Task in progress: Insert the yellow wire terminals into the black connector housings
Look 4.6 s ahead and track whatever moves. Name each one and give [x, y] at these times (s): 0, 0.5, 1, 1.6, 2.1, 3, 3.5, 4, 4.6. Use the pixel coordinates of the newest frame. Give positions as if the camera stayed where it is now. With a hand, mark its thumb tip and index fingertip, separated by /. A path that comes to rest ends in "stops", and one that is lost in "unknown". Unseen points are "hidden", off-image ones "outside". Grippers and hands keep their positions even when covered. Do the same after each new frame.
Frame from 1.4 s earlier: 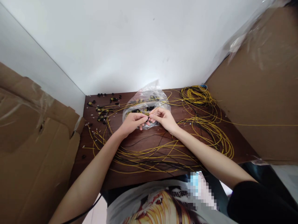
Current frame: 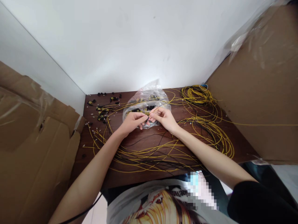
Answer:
black connector housing with yellow leads: [148, 118] [149, 118] [148, 119] [148, 119] [147, 120] [145, 116] [145, 115] [140, 112] [145, 115]
left hand: [150, 117]/[149, 123] [150, 119]/[150, 122] [150, 119]/[150, 123] [149, 119]/[149, 123] [150, 118]/[149, 123] [147, 113]/[148, 114] [147, 113]/[149, 115] [142, 110]/[144, 110] [145, 112]/[145, 111]
right hand: [149, 115]/[150, 114] [149, 116]/[150, 115] [150, 115]/[150, 114] [151, 113]/[151, 114] [151, 113]/[152, 114] [150, 119]/[148, 117] [150, 120]/[148, 119] [150, 121]/[147, 121] [152, 118]/[148, 116]

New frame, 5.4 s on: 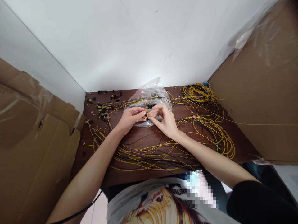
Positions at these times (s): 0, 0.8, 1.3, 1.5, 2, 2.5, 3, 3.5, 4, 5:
black connector housing with yellow leads: [147, 114] [148, 115] [147, 115] [148, 114] [147, 112] [141, 110] [139, 109] [138, 107] [137, 108] hidden
long yellow wire: [160, 108] [160, 108] [160, 108] [160, 108] [160, 109] [158, 110] [157, 110] [156, 105] [156, 103] [157, 102]
left hand: [147, 113]/[147, 112] [150, 119]/[147, 113] [150, 119]/[146, 113] [150, 119]/[146, 114] [149, 118]/[147, 110] [145, 115]/[139, 108] [141, 107]/[140, 106] [139, 106]/[138, 104] [136, 107]/[138, 106] [139, 112]/[142, 111]
right hand: [151, 118]/[153, 110] [151, 117]/[152, 113] [150, 118]/[151, 116] [150, 116]/[151, 115] [154, 111]/[153, 116] [153, 111]/[152, 116] [148, 120]/[145, 121] [147, 125]/[143, 123] [150, 120]/[146, 119] [150, 117]/[151, 108]

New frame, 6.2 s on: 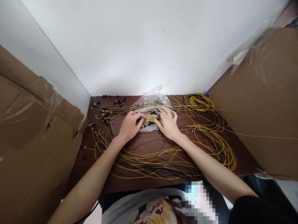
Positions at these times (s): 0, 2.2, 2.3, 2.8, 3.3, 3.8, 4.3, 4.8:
long yellow wire: [159, 108] [159, 108] [159, 108] [159, 108] [159, 108] [159, 108] [158, 99] [158, 95]
left hand: [143, 119]/[146, 118] [142, 103]/[145, 101] [141, 105]/[144, 99] [139, 111]/[144, 100] [140, 111]/[145, 104] [141, 116]/[141, 114] [141, 108]/[140, 106] [145, 95]/[143, 86]
right hand: [155, 119]/[156, 114] [156, 108]/[150, 104] [156, 108]/[149, 106] [148, 109]/[138, 105] [154, 114]/[145, 114] [157, 114]/[151, 114] [154, 115]/[148, 117] [144, 109]/[145, 109]

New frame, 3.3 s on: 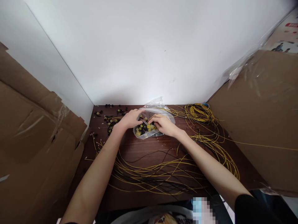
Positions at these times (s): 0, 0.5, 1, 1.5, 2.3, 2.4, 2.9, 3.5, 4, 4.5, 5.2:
long yellow wire: [160, 108] [160, 108] [160, 109] [161, 107] [163, 110] [163, 111] [166, 112] stops
small black and yellow connector: hidden hidden hidden hidden [140, 133] [145, 127] [152, 124] [153, 124] stops
left hand: [142, 121]/[147, 113] [143, 126]/[143, 123] [143, 118]/[143, 117] [149, 107]/[147, 99] [153, 116]/[152, 112] [153, 120]/[152, 117] [153, 126]/[152, 123] [153, 127]/[153, 125] [154, 129]/[153, 127] [155, 130]/[157, 126] [155, 129]/[156, 125]
right hand: [157, 124]/[148, 124] [160, 124]/[153, 124] [157, 126]/[151, 128] [147, 119]/[147, 119] [143, 133]/[141, 134] [147, 127]/[146, 127] [153, 125]/[153, 122] [154, 125]/[154, 124] stops

